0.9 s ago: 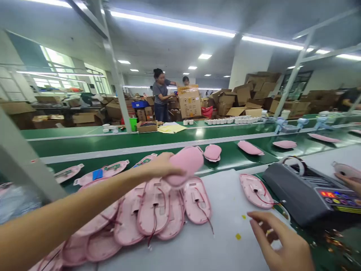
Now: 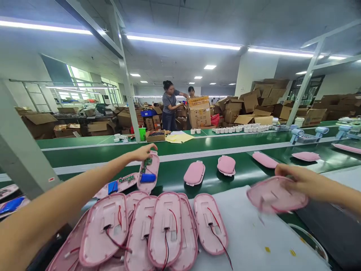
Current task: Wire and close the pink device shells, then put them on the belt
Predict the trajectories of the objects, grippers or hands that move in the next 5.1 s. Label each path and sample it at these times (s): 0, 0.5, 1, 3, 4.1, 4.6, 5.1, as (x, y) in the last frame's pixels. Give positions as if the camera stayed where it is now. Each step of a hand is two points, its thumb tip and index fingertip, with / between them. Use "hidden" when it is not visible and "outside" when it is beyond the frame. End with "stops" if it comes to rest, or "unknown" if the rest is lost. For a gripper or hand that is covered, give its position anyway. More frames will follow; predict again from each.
pink shell cover with wires: (276, 195) outside outside hidden outside hidden hidden
pink shell base with battery: (148, 172) outside outside outside stops
left hand: (152, 156)/(154, 151) outside outside unknown
right hand: (279, 180)/(276, 181) outside/(257, 250) outside outside outside outside outside

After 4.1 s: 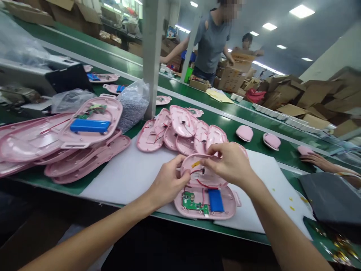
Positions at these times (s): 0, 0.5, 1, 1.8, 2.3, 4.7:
pink shell cover with wires: (206, 170) hidden hidden (198, 162) (198, 165) (242, 123)
pink shell cover with wires: (241, 151) (241, 151) (241, 151) (241, 151) (241, 151) (286, 192)
pink shell base with battery: hidden hidden hidden (192, 116) (192, 116) (220, 177)
yellow tape strip: (196, 164) hidden hidden (186, 164) (186, 166) hidden
yellow tape strip: hidden outside (335, 197) hidden hidden hidden
right hand: (197, 159)/(204, 159) outside (330, 201)/(324, 200) (190, 177)/(189, 183) (186, 175)/(199, 184) (296, 185)/(285, 189)

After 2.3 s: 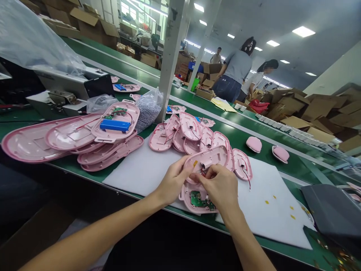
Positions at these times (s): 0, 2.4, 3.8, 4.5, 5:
pink shell cover with wires: (206, 163) (246, 132) stops
pink shell cover with wires: (241, 164) (281, 195) (231, 182) (218, 171) hidden
pink shell base with battery: (203, 122) (225, 179) (210, 190) stops
left hand: (196, 166)/(200, 161) (221, 158)/(214, 147) (206, 164)/(201, 166) (216, 167)/(208, 157) unknown
right hand: (194, 173)/(205, 182) (296, 189)/(287, 194) (242, 173)/(241, 178) (213, 162)/(219, 167) outside/(359, 218)

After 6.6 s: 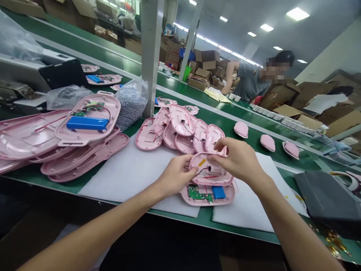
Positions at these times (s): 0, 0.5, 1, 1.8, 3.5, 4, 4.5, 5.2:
pink shell cover with wires: (210, 169) hidden hidden (206, 159) hidden (236, 129) stops
pink shell base with battery: (208, 193) (208, 193) (208, 193) (208, 193) hidden (236, 132) stops
pink shell cover with wires: (214, 139) (214, 139) (214, 139) (214, 139) (214, 139) (214, 139) (214, 139) (223, 150)
pink shell base with battery: hidden hidden hidden (195, 108) (195, 108) (190, 110) (198, 111) (210, 197)
yellow tape strip: hidden outside (335, 197) hidden hidden hidden hidden hidden
yellow tape strip: hidden hidden hidden hidden hidden hidden (302, 160) (283, 160)
right hand: (209, 158)/(218, 156) outside/(358, 218) (333, 202)/(328, 200) (198, 172)/(197, 179) outside/(349, 215) unknown

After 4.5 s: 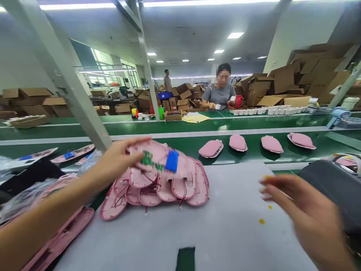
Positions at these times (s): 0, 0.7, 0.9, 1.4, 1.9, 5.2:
pink shell cover with wires: (184, 179) (201, 184) (217, 200) (186, 238) (182, 239) (205, 150)
pink shell base with battery: (158, 159) (200, 252) (210, 151) stops
yellow tape strip: (267, 178) (239, 192) (230, 197) (205, 209) (209, 201) hidden
left hand: (148, 155)/(150, 141) (163, 265)/outside (149, 244)/(154, 247) outside (156, 246)/(149, 214) (184, 138)/(181, 137)
right hand: (267, 189)/(268, 179) (207, 168)/(196, 163) (225, 180)/(222, 171) (203, 229)/(209, 213) (201, 224)/(213, 203) unknown

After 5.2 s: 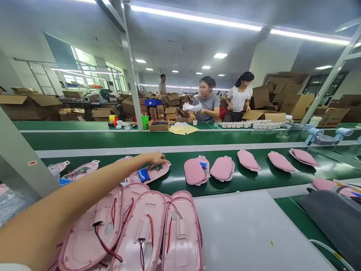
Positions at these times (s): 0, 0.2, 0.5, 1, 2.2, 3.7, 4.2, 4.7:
pink shell cover with wires: (182, 232) (182, 232) (196, 244) outside outside outside outside outside
pink shell base with battery: (150, 172) (149, 171) (145, 143) outside outside outside stops
left hand: (172, 156)/(169, 154) (166, 151)/(163, 149) (125, 139)/(133, 124) outside outside unknown

